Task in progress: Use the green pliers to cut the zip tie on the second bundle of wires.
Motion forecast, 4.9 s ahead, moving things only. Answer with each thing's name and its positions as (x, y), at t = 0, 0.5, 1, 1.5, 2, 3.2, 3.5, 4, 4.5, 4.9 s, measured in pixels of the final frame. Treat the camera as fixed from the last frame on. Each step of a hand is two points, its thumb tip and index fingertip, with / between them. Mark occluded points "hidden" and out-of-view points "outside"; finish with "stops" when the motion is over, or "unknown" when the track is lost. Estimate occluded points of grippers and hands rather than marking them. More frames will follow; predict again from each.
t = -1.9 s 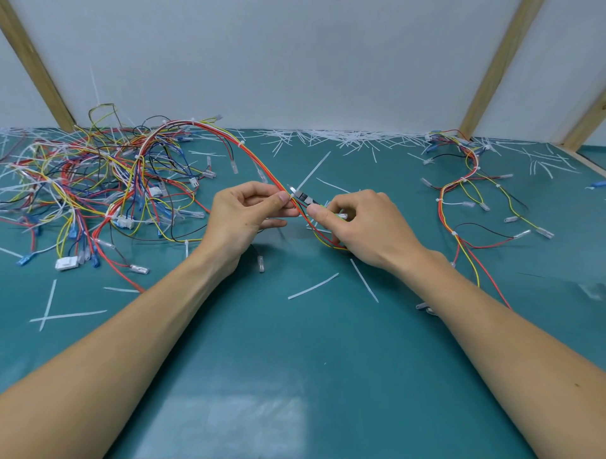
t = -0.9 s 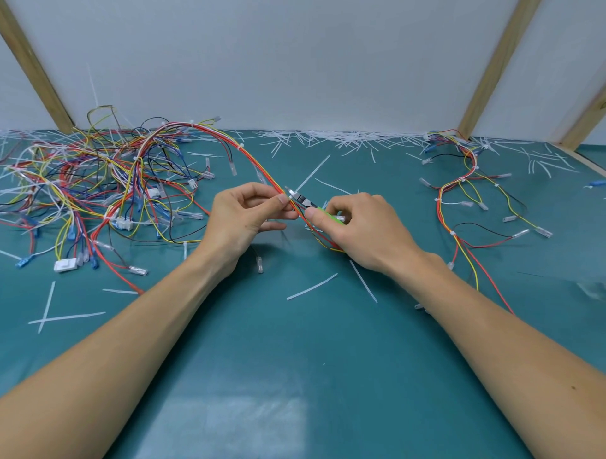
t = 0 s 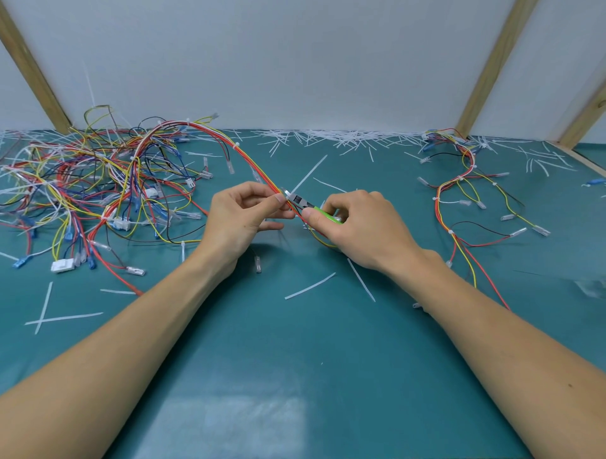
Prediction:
green-handled cutting pliers: (318, 211) (318, 211) (317, 211) (319, 210) (318, 210) (318, 210) (318, 210) (318, 210) (348, 175) (368, 168)
multicolored zip-tied wire bundle: (223, 136) (221, 136) (221, 136) (223, 136) (222, 135) (221, 134) (221, 133) (221, 133) (219, 134) (210, 134)
left hand: (283, 196)/(281, 200) (282, 196)/(278, 199) (281, 196)/(278, 200) (284, 198)/(282, 201) (282, 196)/(280, 198) (281, 196)/(279, 198) (281, 195)/(279, 197) (279, 196)/(277, 197) (280, 194)/(278, 197) (264, 184)/(261, 189)
right hand: (306, 208)/(327, 229) (308, 210)/(330, 226) (308, 210)/(327, 226) (308, 210)/(329, 225) (306, 210)/(326, 226) (308, 210)/(328, 225) (308, 209)/(329, 227) (305, 208)/(331, 230) (336, 171)/(345, 204) (354, 178)/(354, 187)

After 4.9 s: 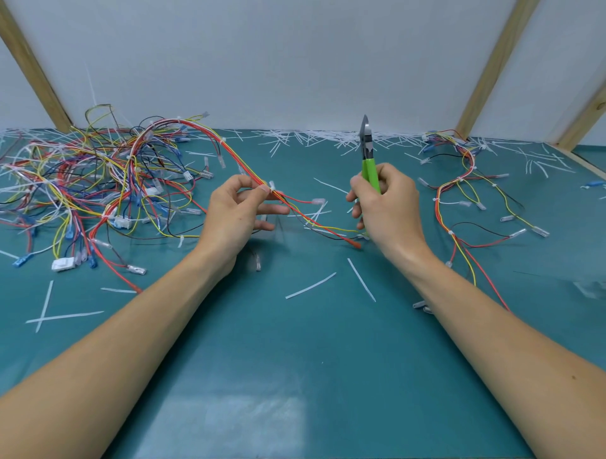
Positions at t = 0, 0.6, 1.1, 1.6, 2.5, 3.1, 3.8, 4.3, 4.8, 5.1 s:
green-handled cutting pliers: (369, 168) (361, 168) (329, 183) (356, 180) (350, 180) (333, 190) (353, 182) (329, 193) (360, 180) (370, 171)
multicolored zip-tied wire bundle: (212, 133) (211, 137) (271, 157) (293, 168) (320, 180) (318, 200) (330, 185) (317, 195) (348, 218) (346, 205)
left hand: (265, 184)/(262, 189) (267, 183)/(264, 188) (320, 235)/(317, 240) (288, 189)/(294, 206) (263, 202)/(270, 205) (304, 234)/(315, 231) (242, 155)/(261, 151) (288, 191)/(282, 205) (331, 247)/(339, 233) (271, 183)/(280, 186)
right hand: (355, 178)/(355, 187) (349, 186)/(348, 187) (311, 197)/(326, 195) (346, 199)/(353, 192) (351, 194)/(361, 184) (321, 199)/(332, 196) (335, 201)/(345, 200) (322, 211)/(329, 209) (328, 201)/(346, 203) (334, 198)/(350, 188)

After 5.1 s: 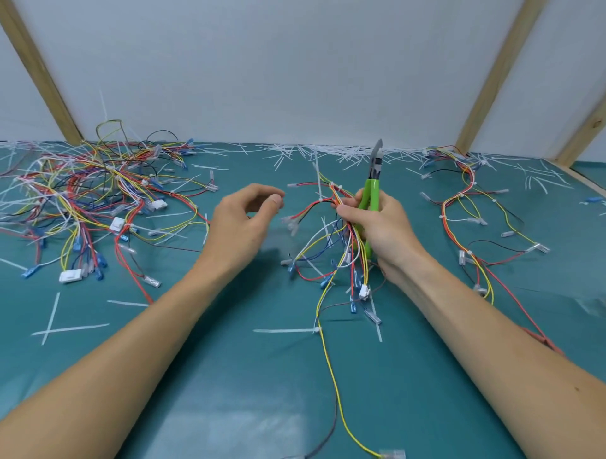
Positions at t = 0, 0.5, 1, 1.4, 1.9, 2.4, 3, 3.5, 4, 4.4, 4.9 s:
green-handled cutting pliers: (372, 187) (344, 198) (340, 204) (338, 205) (337, 209) (334, 217) (330, 219) stops
multicolored zip-tied wire bundle: (348, 220) (321, 221) (316, 219) (317, 220) (321, 225) (322, 231) (316, 235) (314, 235) stops
left hand: (276, 198)/(285, 201) (289, 212)/(297, 224) (280, 210)/(284, 222) (280, 200)/(285, 210) (287, 205)/(287, 218) (288, 209)/(288, 223) (283, 207)/(287, 219) (280, 205)/(285, 217) (278, 203)/(284, 216) stops
right hand: (337, 213)/(352, 204) (320, 209)/(337, 210) (319, 213)/(337, 199) (321, 213)/(338, 199) (322, 216)/(335, 202) (324, 223)/(339, 224) (316, 221)/(338, 228) (317, 221)/(338, 234) (313, 221)/(332, 234) (315, 219)/(336, 240) (316, 219)/(336, 235)

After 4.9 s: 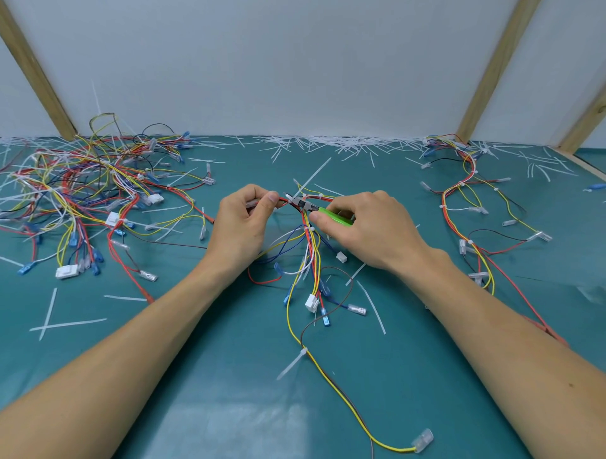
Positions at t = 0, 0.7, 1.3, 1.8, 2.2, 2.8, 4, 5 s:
green-handled cutting pliers: (325, 212) (326, 211) (326, 210) (321, 209) (343, 197) (343, 191) (387, 173) (322, 203)
multicolored zip-tied wire bundle: (308, 225) (307, 224) (307, 226) (306, 222) (303, 208) (304, 205) (368, 183) (360, 168)
left hand: (273, 192)/(280, 205) (271, 192)/(279, 205) (270, 194)/(275, 208) (266, 187)/(271, 202) (261, 183)/(269, 200) (262, 177)/(273, 193) (330, 267)/(317, 272) (295, 198)/(302, 213)
right hand: (313, 210)/(334, 226) (313, 211)/(329, 218) (313, 214)/(320, 209) (308, 214)/(325, 216) (329, 196)/(347, 209) (321, 198)/(329, 215) (368, 174)/(371, 181) (309, 212)/(314, 208)

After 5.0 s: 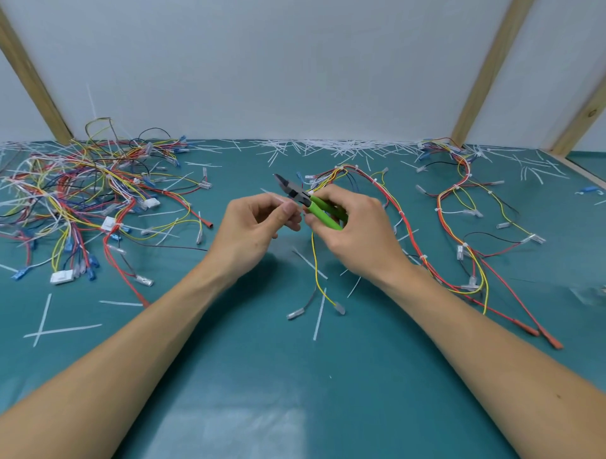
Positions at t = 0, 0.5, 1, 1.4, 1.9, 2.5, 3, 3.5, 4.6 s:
green-handled cutting pliers: (318, 207) (321, 213) (330, 203) (321, 206) (319, 206) (320, 205) (329, 201) (323, 206) (321, 209)
multicolored zip-tied wire bundle: (355, 172) (354, 177) (357, 179) (354, 189) (355, 189) (355, 189) (346, 184) (337, 184) (336, 184)
left hand: (291, 202)/(298, 217) (284, 200)/(289, 217) (292, 215)/(299, 230) (284, 196)/(280, 194) (289, 198)/(293, 214) (282, 195)/(286, 210) (276, 189)/(282, 204) (267, 190)/(273, 202) (268, 186)/(272, 199)
right hand: (306, 216)/(310, 212) (310, 222)/(316, 223) (320, 209)/(326, 216) (306, 221)/(304, 224) (304, 220)/(304, 221) (306, 222)/(303, 220) (310, 202)/(320, 202) (305, 213)/(324, 206) (306, 217)/(323, 208)

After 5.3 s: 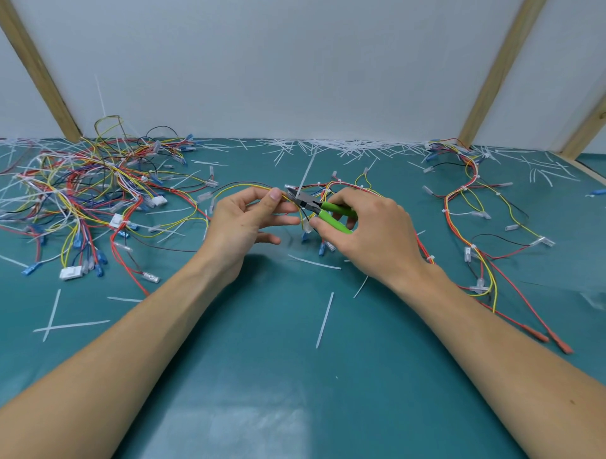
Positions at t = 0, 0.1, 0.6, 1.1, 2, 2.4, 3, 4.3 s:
multicolored zip-tied wire bundle: (354, 185) (354, 186) (360, 187) stops
left hand: (279, 186)/(284, 199) (278, 186)/(283, 200) (289, 202)/(285, 198) (288, 196)/(292, 208) (295, 204)/(292, 213) stops
right hand: (312, 218)/(329, 214) (312, 219)/(329, 217) (311, 217)/(331, 218) (311, 215)/(329, 220) (314, 207)/(331, 232) (312, 211)/(334, 234) (313, 210)/(334, 235) (312, 214)/(330, 229)

